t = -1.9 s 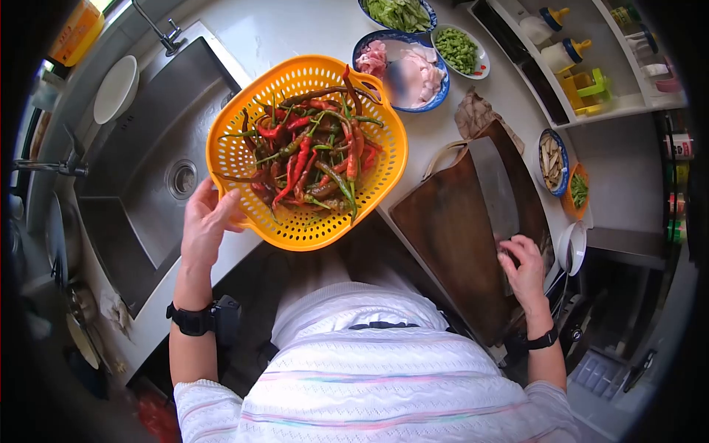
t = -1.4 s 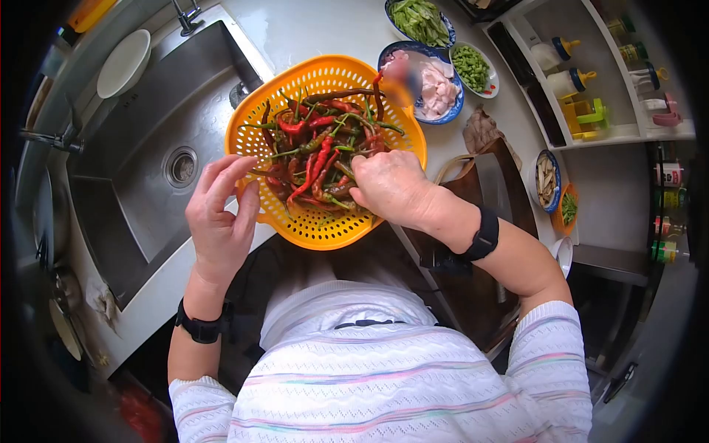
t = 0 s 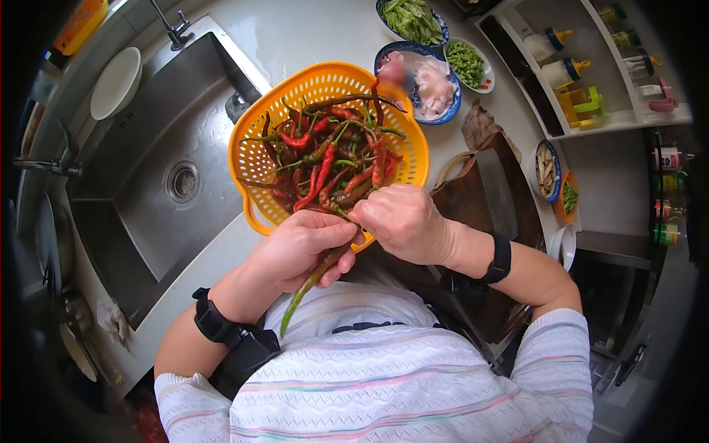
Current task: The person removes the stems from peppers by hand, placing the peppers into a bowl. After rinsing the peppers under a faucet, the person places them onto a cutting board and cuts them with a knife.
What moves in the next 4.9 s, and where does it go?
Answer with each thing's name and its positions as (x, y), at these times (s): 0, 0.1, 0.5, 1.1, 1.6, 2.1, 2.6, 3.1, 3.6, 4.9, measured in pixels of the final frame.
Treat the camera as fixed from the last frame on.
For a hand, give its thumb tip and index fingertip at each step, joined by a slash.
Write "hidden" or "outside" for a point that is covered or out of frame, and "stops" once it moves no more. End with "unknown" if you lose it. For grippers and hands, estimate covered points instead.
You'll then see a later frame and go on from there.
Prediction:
dark blue two-handled bowl: hidden hidden hidden hidden hidden hidden (82, 380) (81, 391) (75, 265) (176, 194)
brown pepper with green tip: (314, 277) (315, 274) (266, 207) (266, 208) (226, 209) (98, 353) (91, 346) (83, 337) (73, 325) (189, 195)
long dark brown pepper with red tip: hidden hidden hidden (338, 140) (356, 115) (382, 138) (402, 132) (360, 152) hidden (328, 207)
left hand: (354, 224)/(355, 244) (352, 221)/(354, 239) (279, 219)/(282, 210) (285, 216)/(282, 211) (254, 202)/(260, 201) (94, 341)/(92, 337) unknown
right hand: (357, 219)/(365, 217) (368, 198)/(375, 195) (356, 196)/(361, 191) (346, 180)/(346, 170) (371, 126)/(365, 136) (381, 150)/(373, 148) (392, 142)/(383, 144) (342, 167)/(336, 163) (273, 165)/(282, 140) (374, 159)/(351, 153)

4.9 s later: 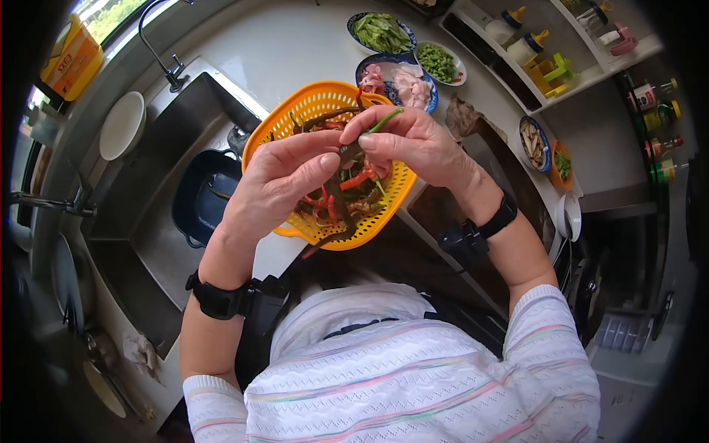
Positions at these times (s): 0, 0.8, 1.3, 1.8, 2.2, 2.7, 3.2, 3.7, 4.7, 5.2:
long dark brown pepper with red tip: (336, 194) (296, 220) (206, 190) stops
short bright green pepper: hidden hidden hidden (312, 181) (319, 186) (295, 177) (282, 155) (220, 189) stops
orange-red pepper: hidden hidden hidden hidden hidden hidden hidden (310, 206) (335, 168) (362, 170)
bunch of green pepper stems: hidden hidden hidden hidden hidden hidden hidden hidden (373, 123) (389, 139)
left hand: (335, 160)/(346, 141) (297, 178)/(299, 173) (191, 179)/(182, 175) (272, 174)/(273, 166) (313, 194)/(306, 191) (276, 179)/(270, 177) (268, 171)/(262, 166) (207, 187)/(199, 178) (332, 158)/(342, 153) (337, 186)/(342, 171)
right hand: (365, 140)/(347, 140) (340, 147)/(345, 146) (359, 197)/(360, 195) (335, 184)/(325, 172) (340, 167)/(334, 159) (333, 178)/(327, 172) (299, 161)/(312, 155) (324, 193)/(317, 191) (346, 124)/(339, 127) (370, 162)/(363, 184)

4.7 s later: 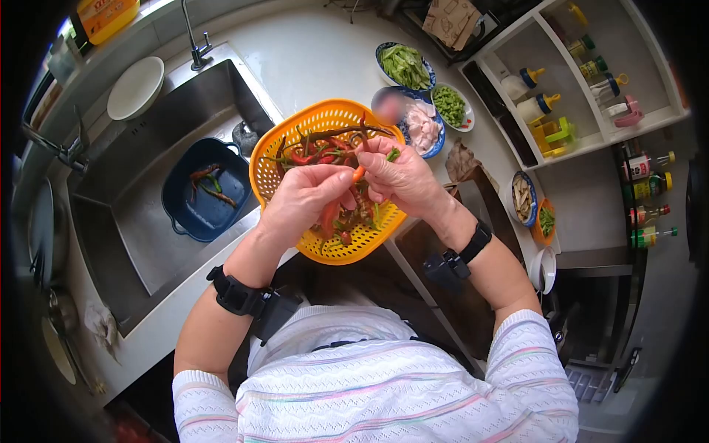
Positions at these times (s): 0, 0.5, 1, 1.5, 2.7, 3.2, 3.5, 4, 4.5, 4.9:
orange-red pepper: (346, 188) (379, 198) (352, 219) (287, 219) (188, 232) (226, 195) stops
bunch of green pepper stems: (392, 155) (404, 174) (369, 205) (356, 203) (224, 253) (375, 205) (325, 211) (296, 209) (338, 158) (362, 155)
left hand: (347, 179)/(354, 176) (348, 207)/(358, 194) (328, 224)/(340, 215) (280, 227)/(278, 208) (189, 249)/(189, 223) (220, 183)/(226, 166) (277, 208)/(287, 194) (291, 176)/(295, 172) (284, 181)/(292, 176) (283, 181)/(289, 175)
right hand: (368, 150)/(359, 151) (383, 191)/(371, 210) (355, 220)/(357, 231) (326, 219)/(322, 240) (217, 261)/(229, 278) (355, 219)/(346, 228) (324, 218)/(325, 215) (295, 221)/(302, 218) (328, 166)/(327, 159) (341, 176)/(342, 162)

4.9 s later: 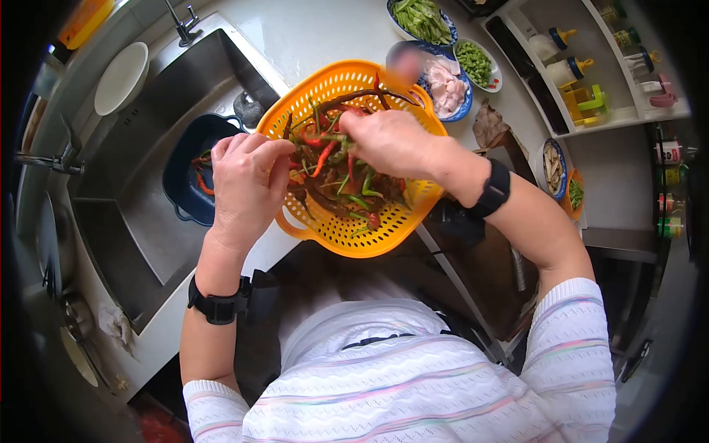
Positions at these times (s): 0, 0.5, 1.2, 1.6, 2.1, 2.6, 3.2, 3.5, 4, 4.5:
curved green-brown pepper: (338, 138) (396, 154) (356, 214) (327, 270) (210, 170) stops
bright red pepper: hidden (322, 154) (322, 154) (322, 154) (322, 154) (322, 154) (328, 150) (336, 150) (280, 186) (223, 226)
bunch of green pepper stems: (379, 121) (426, 117) (412, 199) (407, 247) (413, 147) (394, 154) (381, 153) (395, 121) (339, 181) (254, 207)
left hand: (282, 159)/(289, 151) (328, 174)/(332, 159) (346, 229)/(345, 215) (331, 275)/(338, 258) (194, 162)/(193, 142) (286, 163)/(294, 145) (322, 176)/(308, 170) (303, 165)/(295, 158) (239, 200)/(234, 193) (225, 239)/(224, 225)
right hand: (355, 145)/(355, 129) (402, 122)/(395, 116) (392, 214)/(390, 212) (388, 262)/(381, 278) (404, 158)/(390, 163) (392, 164)/(378, 165) (383, 160)/(376, 158) (382, 126)/(375, 124) (341, 198)/(335, 196) (248, 223)/(254, 231)

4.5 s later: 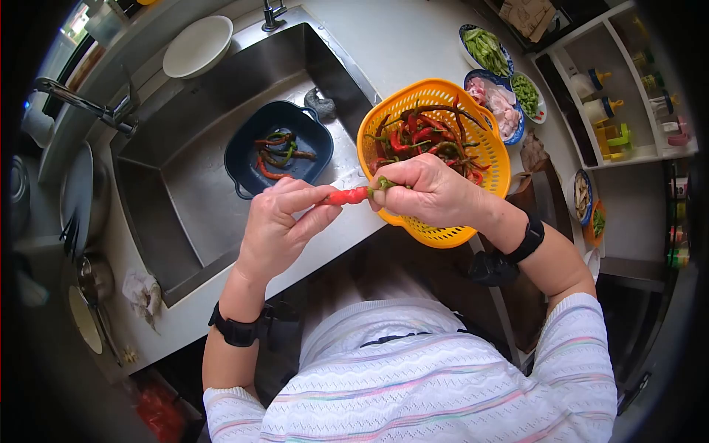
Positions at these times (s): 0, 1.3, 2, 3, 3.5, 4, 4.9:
bright red pepper: (343, 197) hidden (276, 160) stops
bunch of green pepper stems: (382, 184) hidden (486, 169) outside hidden hidden hidden
left hand: (337, 211)/(337, 198) (374, 156)/(382, 142) (338, 206)/(345, 193) (186, 439)/(177, 436) (174, 439)/(168, 435) (213, 357)/(209, 349) (415, 188)/(429, 178)
right hand: (376, 197)/(375, 206) (424, 185)/(425, 175) (485, 138)/(458, 140) outside (162, 442)/(159, 438) (453, 286)/(449, 265) (494, 175)/(482, 170)

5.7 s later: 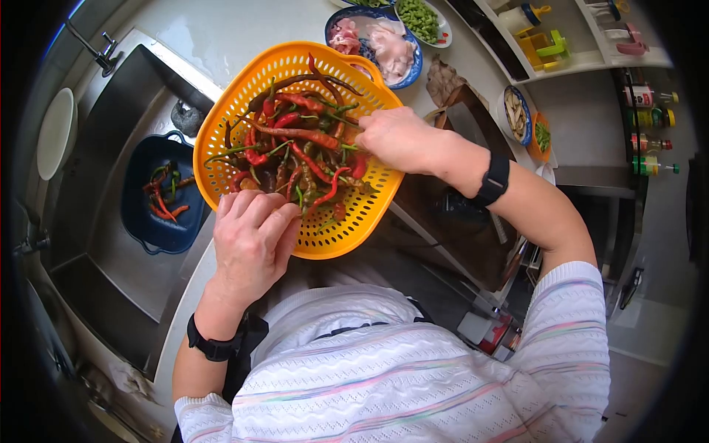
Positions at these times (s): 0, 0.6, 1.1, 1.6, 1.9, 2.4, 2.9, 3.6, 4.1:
wrinkled olive-brown pepper: hidden hidden hidden hidden (316, 159) (337, 168) (299, 190) (295, 213) (249, 227)
left hand: (292, 223)/(294, 211) (289, 219)/(295, 206) (282, 219)/(292, 207) (280, 222)/(290, 210) (280, 220)/(289, 207) (280, 219)/(292, 206) (286, 190)/(296, 171) (305, 220)/(302, 199) (252, 238)/(248, 217)
right hand: (376, 148)/(373, 144) (378, 111)/(372, 104) (363, 167)/(356, 156) (324, 144)/(311, 128) (339, 145)/(330, 133) (375, 156)/(361, 146) (325, 216)/(340, 200) (325, 199)/(322, 195) (359, 204)/(363, 202)

